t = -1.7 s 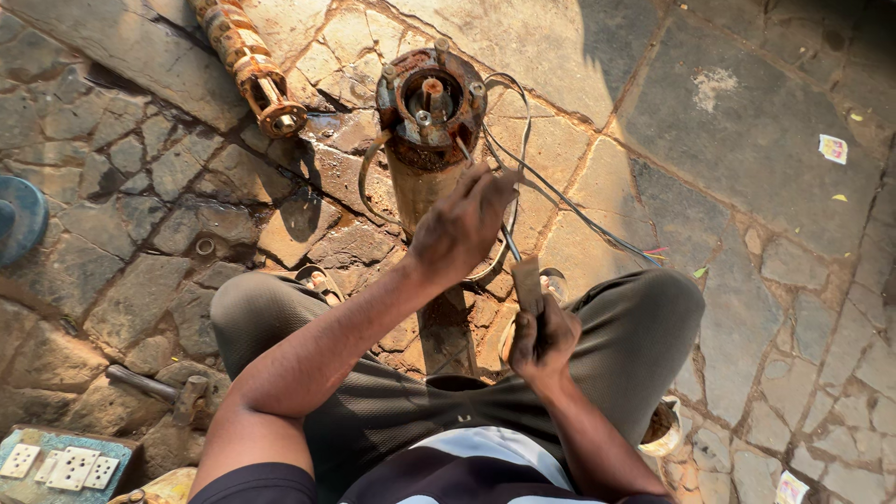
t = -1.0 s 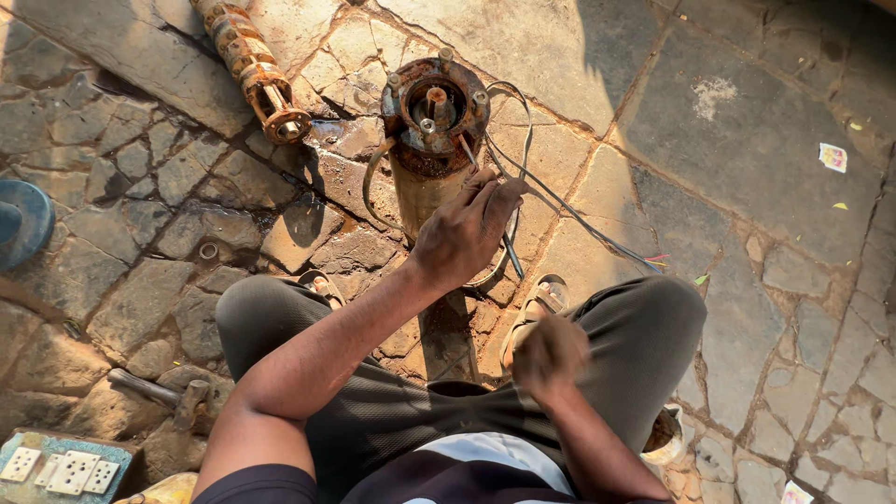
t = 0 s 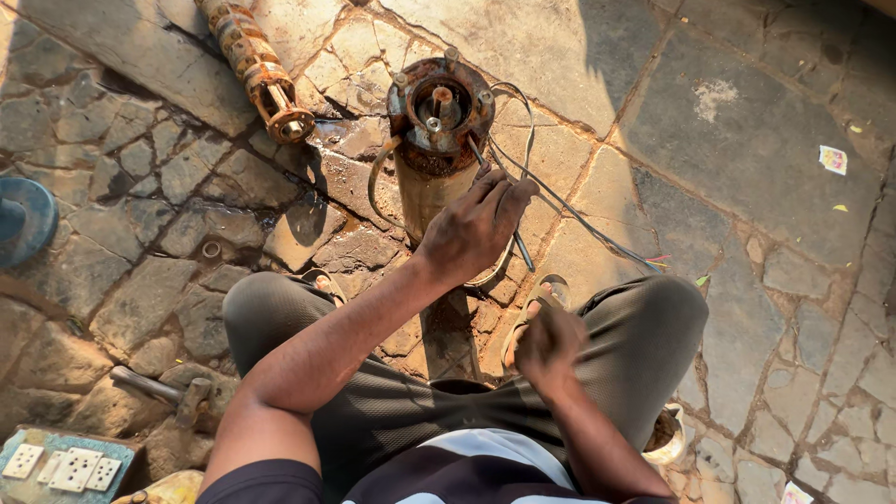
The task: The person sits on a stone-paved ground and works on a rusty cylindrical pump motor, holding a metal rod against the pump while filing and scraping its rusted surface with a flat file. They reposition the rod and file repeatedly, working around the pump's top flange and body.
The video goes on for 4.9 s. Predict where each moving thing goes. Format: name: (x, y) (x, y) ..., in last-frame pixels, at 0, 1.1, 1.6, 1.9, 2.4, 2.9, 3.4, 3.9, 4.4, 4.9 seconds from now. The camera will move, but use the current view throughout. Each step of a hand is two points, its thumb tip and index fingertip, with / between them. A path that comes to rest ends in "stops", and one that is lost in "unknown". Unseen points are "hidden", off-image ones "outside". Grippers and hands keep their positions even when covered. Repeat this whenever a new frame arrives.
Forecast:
thin metal rod: (503, 204) (496, 207) (497, 207) (497, 205) (498, 216) (511, 218) (521, 224) (546, 197) (540, 194) (543, 187)
flat metal file: (552, 330) (561, 375) (581, 391) (566, 370) (570, 335) (644, 348) (606, 322) (654, 270) (657, 214) (677, 206)
left hand: (510, 205)/(524, 178) (516, 221)/(530, 195) (510, 214)/(529, 191) (506, 210)/(527, 190) (512, 220)/(534, 201) (556, 226)/(526, 234) (564, 222)/(528, 233) (575, 216)/(562, 195) (562, 203)/(583, 185) (545, 201)/(579, 179)
right hand: (531, 322)/(535, 331) (537, 374)/(530, 354) (538, 324)/(535, 337) (531, 317)/(536, 334) (552, 340)/(540, 336) (577, 302)/(582, 302) (556, 307)/(568, 309) (618, 273)/(608, 303) (675, 236)/(623, 259) (683, 230)/(641, 247)

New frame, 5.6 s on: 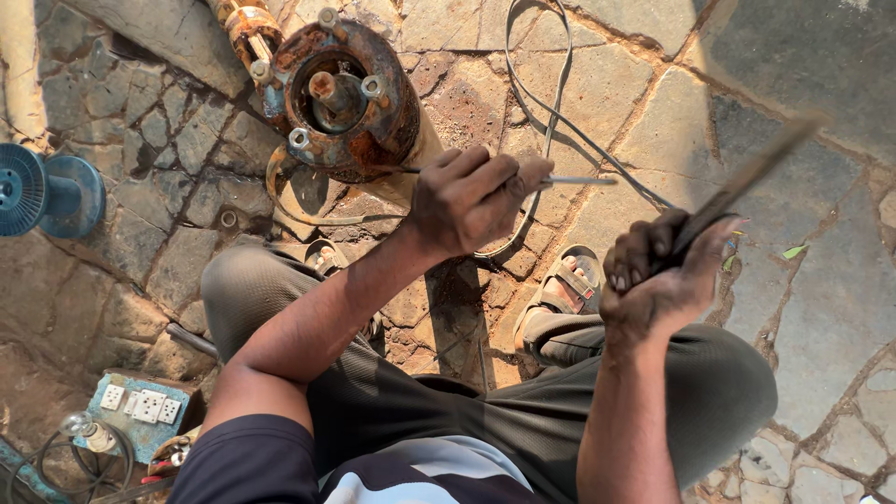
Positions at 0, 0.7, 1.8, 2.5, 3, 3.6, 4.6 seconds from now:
thin metal rod: (497, 175) (488, 172) (477, 175) (473, 193) (467, 214) (326, 144) hidden
flat metal file: (728, 193) (676, 220) (692, 218) (596, 277) (664, 251) (562, 198) (463, 300)
left hand: (534, 179)/(551, 155) (524, 173)/(542, 155) (527, 183)/(540, 164) (521, 209)/(525, 196) (516, 230)/(503, 213) (362, 170)/(362, 163) (388, 189)/(387, 202)
right hand: (735, 231)/(665, 248) (713, 228)/(645, 252) (691, 232)/(631, 259) (625, 274)/(600, 296) (657, 270)/(606, 288) (603, 299)/(649, 212) (521, 324)/(520, 311)

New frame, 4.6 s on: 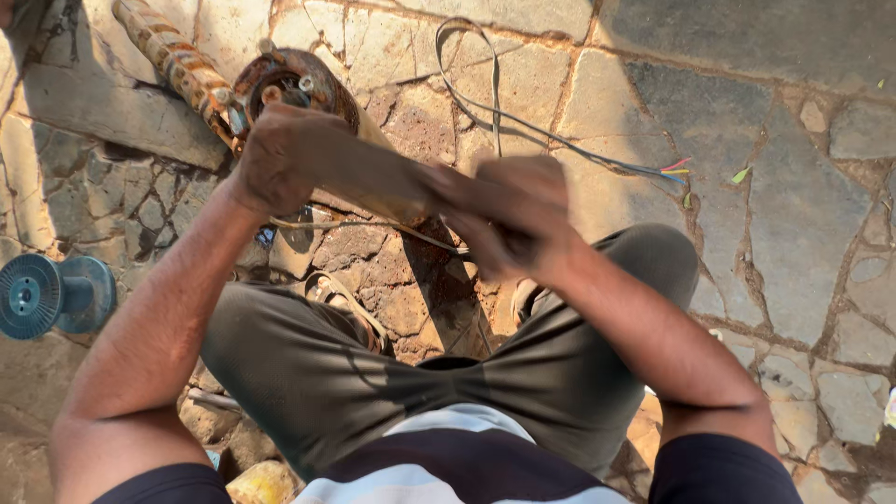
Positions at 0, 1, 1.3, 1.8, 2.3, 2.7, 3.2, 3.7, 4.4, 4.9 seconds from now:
thin metal rod: hidden (163, 136) (229, 167) (269, 194) (278, 207) (241, 234) (299, 220) (251, 170) (241, 158) (260, 151)
flat metal file: (392, 179) (419, 81) (422, 86) (424, 84) (420, 97) (431, 97) (433, 98) (427, 102) (431, 103) (433, 113)
left hand: (337, 151)/(341, 167) (201, 158)/(251, 142) (274, 131)/(275, 144) (307, 185)/(307, 182) (313, 180)/(320, 182) (290, 203)/(308, 203) (311, 218)/(327, 205) (249, 186)/(290, 176) (237, 171)/(284, 162) (258, 156)/(294, 168)
right hand: (448, 197)/(434, 171) (448, 110)/(442, 64) (454, 117)/(448, 74) (464, 115)/(460, 79) (455, 123)/(446, 81) (465, 124)/(460, 83) (467, 126)/(465, 86) (460, 131)/(458, 91) (467, 136)/(465, 97) (467, 140)/(465, 102)

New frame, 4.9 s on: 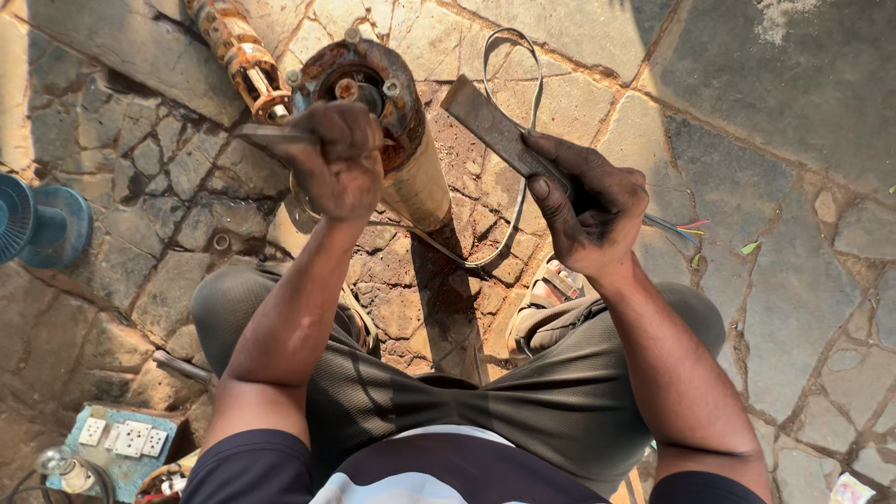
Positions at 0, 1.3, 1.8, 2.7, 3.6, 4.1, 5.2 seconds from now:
thin metal rod: (308, 137) (305, 116) hidden hidden hidden hidden (447, 232)
flat metal file: (507, 140) (507, 138) (271, 127) (278, 140) (188, 150) (285, 140) (579, 281)
left hand: (308, 145)/(337, 161) (286, 124)/(344, 145) (324, 105)/(334, 99) (344, 118)/(353, 88) (368, 126)/(383, 99) (364, 107)/(382, 125) (484, 231)/(458, 241)
right hand: (536, 176)/(543, 137) (534, 168)/(537, 130) (373, 166)/(326, 122) (347, 185)/(244, 105) (254, 182)/(187, 134) (357, 186)/(257, 110) (566, 281)/(584, 281)

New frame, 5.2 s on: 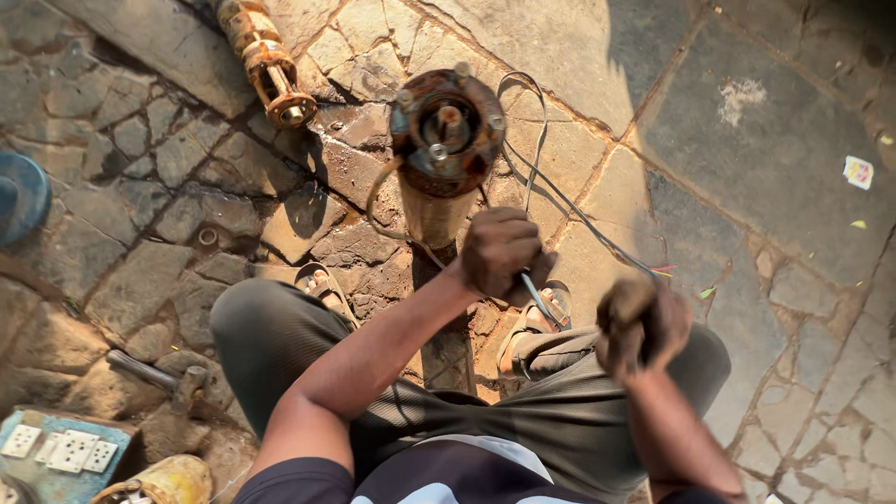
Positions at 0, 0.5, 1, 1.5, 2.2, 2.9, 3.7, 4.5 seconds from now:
thin metal rod: (517, 260) (539, 245) (522, 256) (513, 254) (518, 254) (516, 259) (513, 260) (531, 279)
flat metal file: (633, 315) (649, 441) (591, 387) (563, 349) (579, 417) (564, 401) (570, 451) (576, 347)
left hand: (554, 263)/(524, 270) (580, 249)/(553, 255) (554, 264)/(538, 266) (545, 264)/(528, 261) (542, 262)/(529, 261) (535, 259)/(523, 254) (537, 262)/(521, 255) (570, 261)/(554, 264)
right hand: (626, 315)/(631, 315) (604, 443)/(618, 402) (575, 384)/(583, 373) (543, 365)/(558, 377) (546, 390)/(551, 398) (532, 357)/(536, 361) (515, 399)/(523, 395) (571, 356)/(548, 361)

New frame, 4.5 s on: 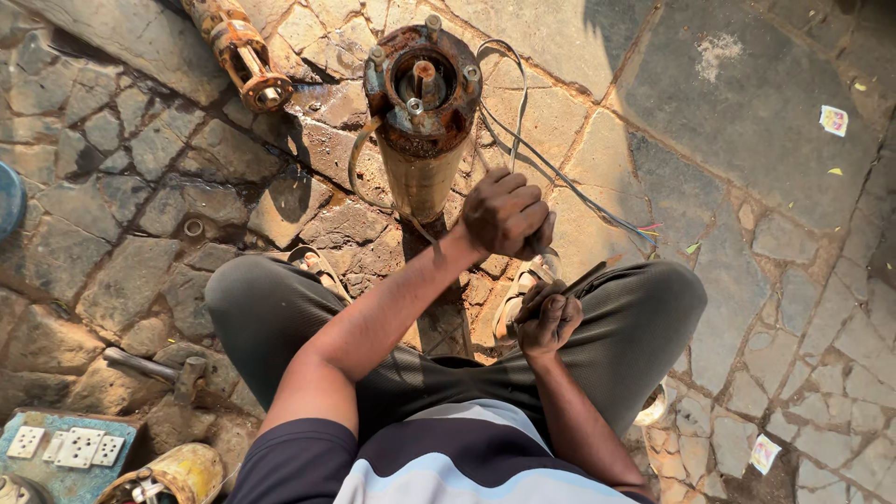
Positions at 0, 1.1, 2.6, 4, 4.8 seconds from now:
thin metal rod: (515, 232) (524, 220) (533, 229) (554, 186) (500, 181)
flat metal file: (563, 295) (650, 139) (632, 149) (245, 98) (370, 94)
left hand: (552, 211)/(538, 217) (546, 196)/(526, 218) (571, 198)/(542, 212) (278, 91)/(293, 129) (378, 88)/(352, 43)
right hand: (558, 303)/(537, 313) (636, 162)/(613, 192) (622, 167)/(607, 195) (565, 206)/(560, 184) (539, 190)/(512, 182)

